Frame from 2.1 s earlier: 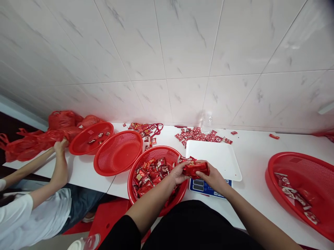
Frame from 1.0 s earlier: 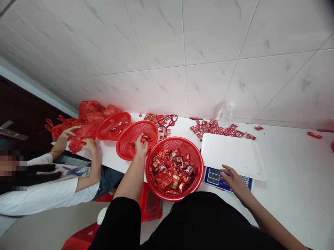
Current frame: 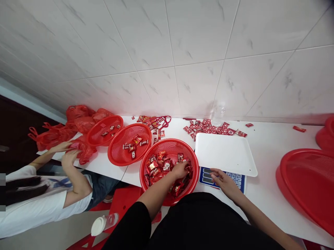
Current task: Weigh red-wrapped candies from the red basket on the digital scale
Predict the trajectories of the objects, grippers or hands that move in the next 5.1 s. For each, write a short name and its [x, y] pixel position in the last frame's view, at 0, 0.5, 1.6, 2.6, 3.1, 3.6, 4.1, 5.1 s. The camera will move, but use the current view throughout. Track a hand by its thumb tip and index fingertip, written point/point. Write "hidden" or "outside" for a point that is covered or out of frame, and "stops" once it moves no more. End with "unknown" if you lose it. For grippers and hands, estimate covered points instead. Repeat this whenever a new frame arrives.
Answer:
handful of red-wrapped candies: [187, 167] [191, 156] [222, 153] [222, 153] [222, 153] [222, 153] [222, 153] [217, 147]
left hand: [189, 172]/[190, 164] [193, 152]/[193, 151] [179, 151]/[177, 147] [182, 158]/[182, 155] [188, 160]/[186, 159] [185, 152]/[182, 151] [216, 149]/[211, 147] [194, 161]/[189, 162]
right hand: [213, 175]/[210, 170] [215, 173]/[212, 169] [212, 166]/[211, 157] [216, 172]/[215, 165] [222, 174]/[220, 167] [223, 175]/[220, 168] [224, 174]/[221, 167] [216, 151]/[214, 146]

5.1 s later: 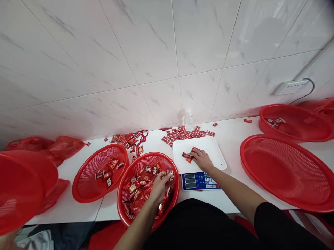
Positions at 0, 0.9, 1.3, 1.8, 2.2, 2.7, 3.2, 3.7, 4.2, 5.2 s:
handful of red-wrapped candies: [192, 154] [242, 169] [269, 178] stops
red-wrapped candy: hidden [201, 146] [197, 145] [217, 149] [234, 153] hidden hidden hidden hidden hidden
dark red-wrapped candy: [186, 155] [186, 155] [186, 155] [186, 155] [186, 155] [186, 155] [208, 161] [269, 163] hidden hidden
red-wrapped candy: [170, 174] [173, 173] [170, 175] [171, 178] [171, 177] [172, 177] [176, 171] [195, 152] stops
left hand: [171, 174]/[168, 176] [174, 172]/[170, 173] [170, 175]/[167, 177] [172, 176]/[168, 179] [172, 177]/[169, 179] [174, 177]/[170, 179] [176, 172]/[173, 174] [187, 150]/[183, 147] [176, 187]/[170, 176] [166, 179]/[167, 171]

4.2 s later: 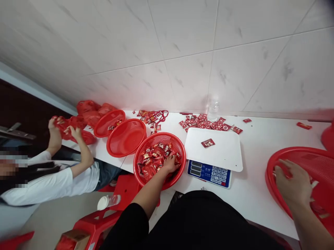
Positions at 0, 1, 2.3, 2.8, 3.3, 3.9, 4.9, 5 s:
handful of red and gold candies: hidden hidden [167, 150] [191, 142] [197, 143] stops
left hand: [179, 166]/[176, 156] [172, 157]/[174, 150] [165, 144]/[165, 145] [194, 135]/[191, 134] [191, 135]/[190, 134] [164, 148]/[165, 146] [174, 164]/[178, 160] [173, 164]/[177, 160]
right hand: [278, 168]/[279, 160] [229, 194]/[230, 199] [229, 191]/[230, 192] stops

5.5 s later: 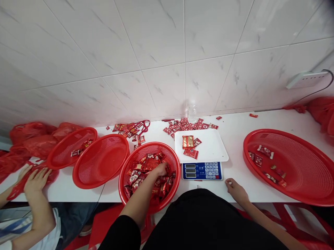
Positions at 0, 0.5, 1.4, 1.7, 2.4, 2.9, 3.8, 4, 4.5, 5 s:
handful of red and gold candies: [189, 147] [189, 147] [193, 146] [192, 143] [190, 146] [189, 152] [192, 155] [191, 157] [119, 153] [113, 161]
left hand: [166, 176]/[169, 169] [166, 152]/[165, 146] [196, 158]/[192, 141] [193, 151]/[192, 142] [188, 143]/[187, 143] [189, 150]/[190, 150] [189, 154]/[192, 153] [189, 157]/[192, 157] [116, 154]/[118, 152] [148, 157]/[145, 153]
right hand: [226, 182]/[226, 184] [226, 181]/[226, 184] [209, 163]/[205, 158] [200, 156]/[195, 147] [199, 142]/[197, 138] [191, 158]/[190, 145] [194, 152]/[190, 147] [193, 151]/[188, 147] [208, 165]/[203, 163] [206, 169]/[203, 166]

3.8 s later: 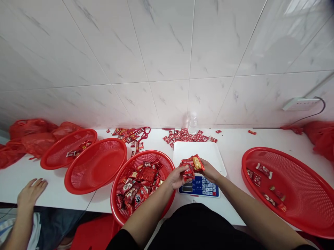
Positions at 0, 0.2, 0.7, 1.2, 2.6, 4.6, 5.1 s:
handful of red and gold candies: [191, 167] [190, 170] [118, 159] [111, 165] stops
handful of red-wrapped candies: hidden hidden hidden hidden hidden [155, 163] [186, 160]
left hand: [188, 166]/[191, 166] [187, 170]/[191, 170] [115, 159]/[117, 158] [146, 165]/[143, 161] [150, 173]/[151, 170] [160, 163]/[157, 161] [190, 159]/[187, 155]
right hand: [193, 165]/[189, 160] [193, 163]/[187, 159] [206, 180]/[202, 178] [204, 184]/[201, 181] [209, 185]/[205, 183] [206, 188]/[203, 185] [205, 184]/[201, 181]

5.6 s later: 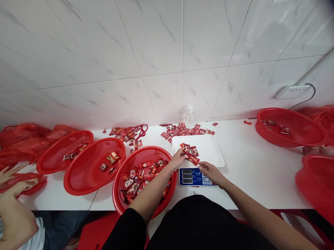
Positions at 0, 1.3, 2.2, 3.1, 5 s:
left hand: [187, 157]/[186, 148] [165, 168]/[160, 164] unknown
right hand: [200, 167]/[197, 164] [199, 166]/[197, 159] [199, 167]/[197, 160] [199, 166]/[196, 158] [240, 154]/[246, 147]

